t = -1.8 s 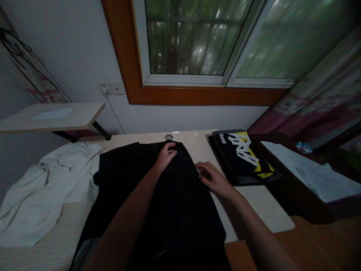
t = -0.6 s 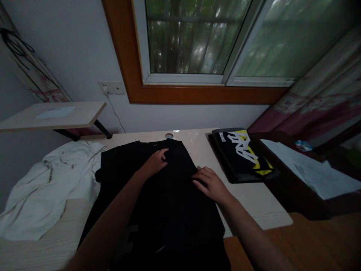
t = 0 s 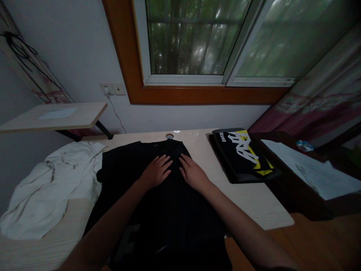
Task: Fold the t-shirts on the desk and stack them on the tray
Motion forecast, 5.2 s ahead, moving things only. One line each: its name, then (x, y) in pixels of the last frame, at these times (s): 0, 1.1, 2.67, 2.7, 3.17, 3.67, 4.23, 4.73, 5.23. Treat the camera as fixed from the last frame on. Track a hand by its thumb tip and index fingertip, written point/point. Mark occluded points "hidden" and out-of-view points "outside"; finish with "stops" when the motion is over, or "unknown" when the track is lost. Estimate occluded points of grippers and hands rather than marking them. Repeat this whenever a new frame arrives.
black Nike t-shirt: (160, 202) (168, 198) stops
left hand: (170, 172)/(174, 163) (152, 162)/(150, 152) (121, 161)/(126, 151) (118, 162)/(123, 151) (111, 168)/(111, 167) (101, 169)/(103, 165) (113, 162)/(102, 158) (134, 168)/(135, 152) (127, 186)/(135, 172)
right hand: (181, 168)/(178, 159) (193, 154)/(194, 146) (184, 150)/(183, 145) stops

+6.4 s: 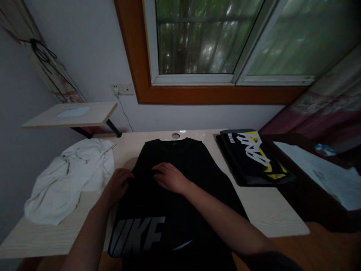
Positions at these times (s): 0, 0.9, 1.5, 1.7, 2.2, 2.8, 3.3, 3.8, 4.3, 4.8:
black Nike t-shirt: (174, 197) (173, 197) (174, 197) (174, 197) (173, 198) (174, 198) (174, 199) (173, 197) (170, 192) (169, 184)
left hand: (124, 182)/(134, 178) (139, 185)/(141, 186) (144, 182)/(150, 175) (152, 180)/(157, 168) (158, 157)/(153, 148) (160, 165)/(158, 154) (158, 165)/(155, 154) (156, 163)/(153, 153) (151, 158)/(150, 149) (149, 151)/(148, 143)
right hand: (157, 180)/(154, 179) (166, 169)/(162, 168) (168, 165)/(164, 165) (171, 161)/(166, 157) (174, 157)/(170, 154) (173, 158)/(168, 156) (172, 160)/(167, 159) (184, 158)/(180, 154) (189, 161)/(190, 151) (184, 151)/(187, 142)

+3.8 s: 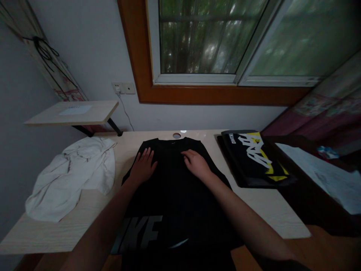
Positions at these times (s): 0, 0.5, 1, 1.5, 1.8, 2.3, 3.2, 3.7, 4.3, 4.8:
black Nike t-shirt: (173, 196) (170, 191) (169, 183) (169, 177) (168, 175) (169, 173) (169, 173) (168, 174) (168, 167) (168, 163)
left hand: (156, 163)/(154, 152) (152, 157)/(151, 148) (150, 150)/(149, 142) (150, 145)/(147, 137) (149, 144)/(147, 136) (149, 142)/(147, 135) (148, 142)/(146, 134) (142, 169)/(143, 157) (143, 160)/(144, 150) (144, 154)/(144, 145)
right hand: (185, 158)/(181, 154) (190, 162)/(191, 151) (185, 151)/(188, 142) (183, 144)/(185, 137) (182, 142)/(184, 135) (182, 140)/(183, 133) (197, 140)/(197, 135) (198, 161)/(195, 152) (196, 151)/(194, 143) (196, 145)/(194, 138)

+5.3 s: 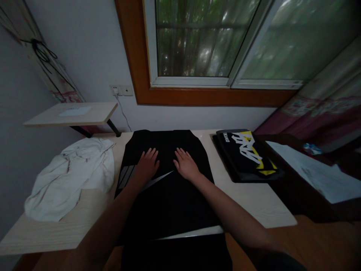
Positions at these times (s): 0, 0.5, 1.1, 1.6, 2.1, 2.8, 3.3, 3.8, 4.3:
left hand: (157, 160)/(157, 151) (150, 168)/(151, 159) (148, 169)/(150, 160) (148, 169)/(150, 160) (148, 169)/(150, 160) (148, 169)/(150, 160) (145, 170)/(146, 161) (138, 170)/(139, 161) (140, 174)/(141, 163)
right hand: (176, 160)/(176, 151) (204, 158)/(204, 150) (206, 171)/(201, 163) (217, 191)/(213, 188) (213, 171)/(212, 174) (175, 158)/(177, 149) (193, 159)/(195, 151) (196, 161)/(197, 152) (199, 165)/(200, 155)

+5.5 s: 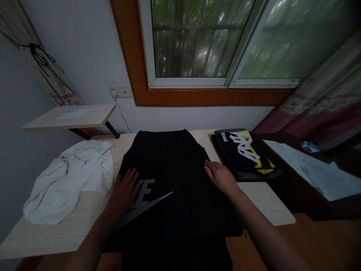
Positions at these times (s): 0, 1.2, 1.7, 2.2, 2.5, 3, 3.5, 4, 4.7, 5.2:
black Nike t-shirt: (166, 178) (169, 187) (170, 189) (169, 188) (166, 188) (156, 189) (153, 193) (148, 194) stops
left hand: (138, 186)/(140, 174) (141, 172)/(143, 162) (143, 171)/(145, 164) (175, 148)/(173, 144) (171, 144)/(166, 135) (152, 132)/(148, 120) (145, 140)/(141, 131) (139, 139)/(137, 132) (137, 143)/(135, 138) (129, 160)/(129, 151)
right hand: (206, 168)/(203, 164) (203, 158)/(201, 154) (205, 160)/(207, 157) (187, 161)/(187, 158) (171, 167)/(172, 162) (146, 158)/(148, 152) (135, 166)/(134, 161) (128, 164)/(127, 159) (136, 166)/(131, 166) (152, 168)/(148, 160)

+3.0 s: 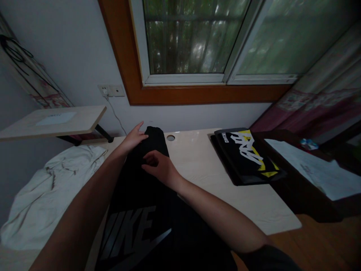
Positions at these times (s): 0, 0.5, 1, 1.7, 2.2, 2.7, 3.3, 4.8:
black Nike t-shirt: (155, 201) (151, 203) (146, 204) (146, 205) (146, 205) (150, 203) (154, 190) (156, 189)
left hand: (148, 136)/(143, 122) (141, 144)/(136, 134) (134, 143)/(132, 135) (132, 148)/(130, 141) (124, 167)/(123, 156) (124, 171)/(126, 162) (132, 156)/(134, 151) (135, 174)/(140, 164)
right hand: (142, 167)/(144, 160) (130, 176)/(129, 170) (122, 174)/(121, 168) (131, 174)/(126, 175) (149, 176)/(145, 166) (154, 173)/(150, 163) (160, 157)/(157, 150) (172, 172)/(168, 174)

